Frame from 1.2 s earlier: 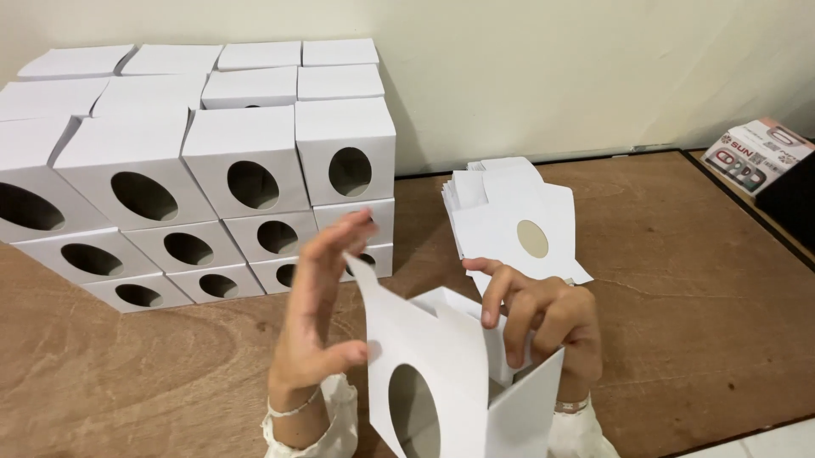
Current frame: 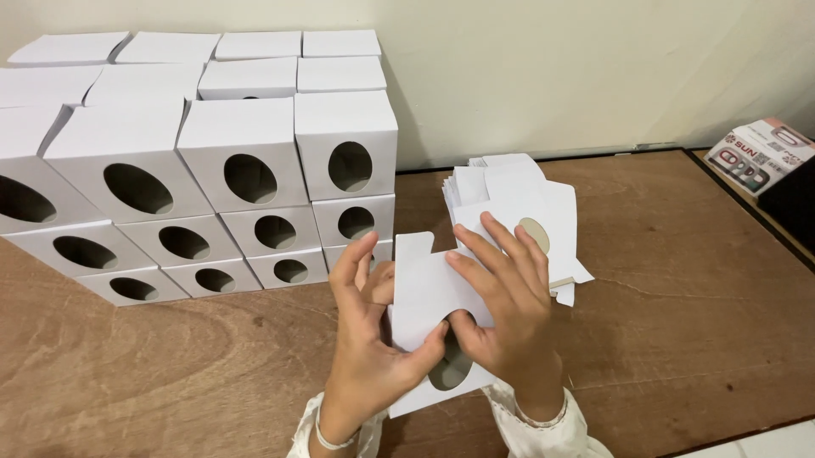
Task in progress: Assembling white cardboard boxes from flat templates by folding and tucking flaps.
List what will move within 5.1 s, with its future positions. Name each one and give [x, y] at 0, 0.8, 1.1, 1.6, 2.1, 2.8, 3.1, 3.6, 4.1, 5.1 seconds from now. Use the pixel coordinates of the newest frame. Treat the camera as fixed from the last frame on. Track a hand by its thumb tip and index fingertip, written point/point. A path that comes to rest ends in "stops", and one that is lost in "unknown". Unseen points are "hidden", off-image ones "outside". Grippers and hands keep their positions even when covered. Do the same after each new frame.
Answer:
white cardboard box with round window: [439, 328] [440, 334] [462, 358] [446, 342] [485, 331] [453, 252] [425, 247] [435, 256] [428, 263] [431, 281]
left hand: [444, 321]/[376, 241] [439, 318]/[415, 317] [451, 352]/[430, 355] [462, 343]/[444, 349] [439, 326]/[420, 337] [447, 297]/[426, 273] [394, 273]/[393, 261] [420, 272]/[414, 269] [415, 271]/[411, 271] [431, 284]/[418, 290]
right hand: [473, 296]/[451, 259] [477, 328]/[467, 286] [499, 334]/[498, 350] [461, 339]/[460, 356] [514, 321]/[517, 331] [447, 349]/[460, 321] [448, 310]/[455, 297] [441, 275]/[446, 233] [428, 290]/[436, 232] [436, 307]/[455, 263]

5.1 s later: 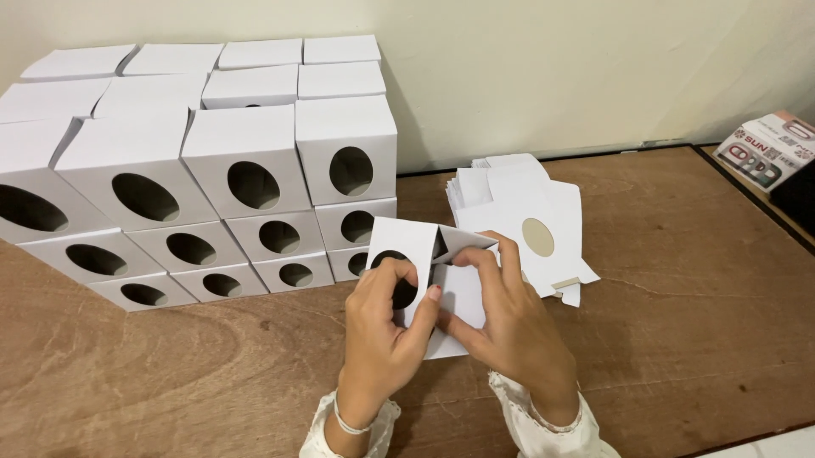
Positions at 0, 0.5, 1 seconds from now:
white cardboard box with round window: [430, 285] [446, 269] [458, 261]
left hand: [429, 288]/[418, 294] [428, 310]/[416, 311] [432, 314]/[425, 326]
right hand: [436, 310]/[454, 266] [445, 312]/[516, 202] [463, 315]/[510, 202]

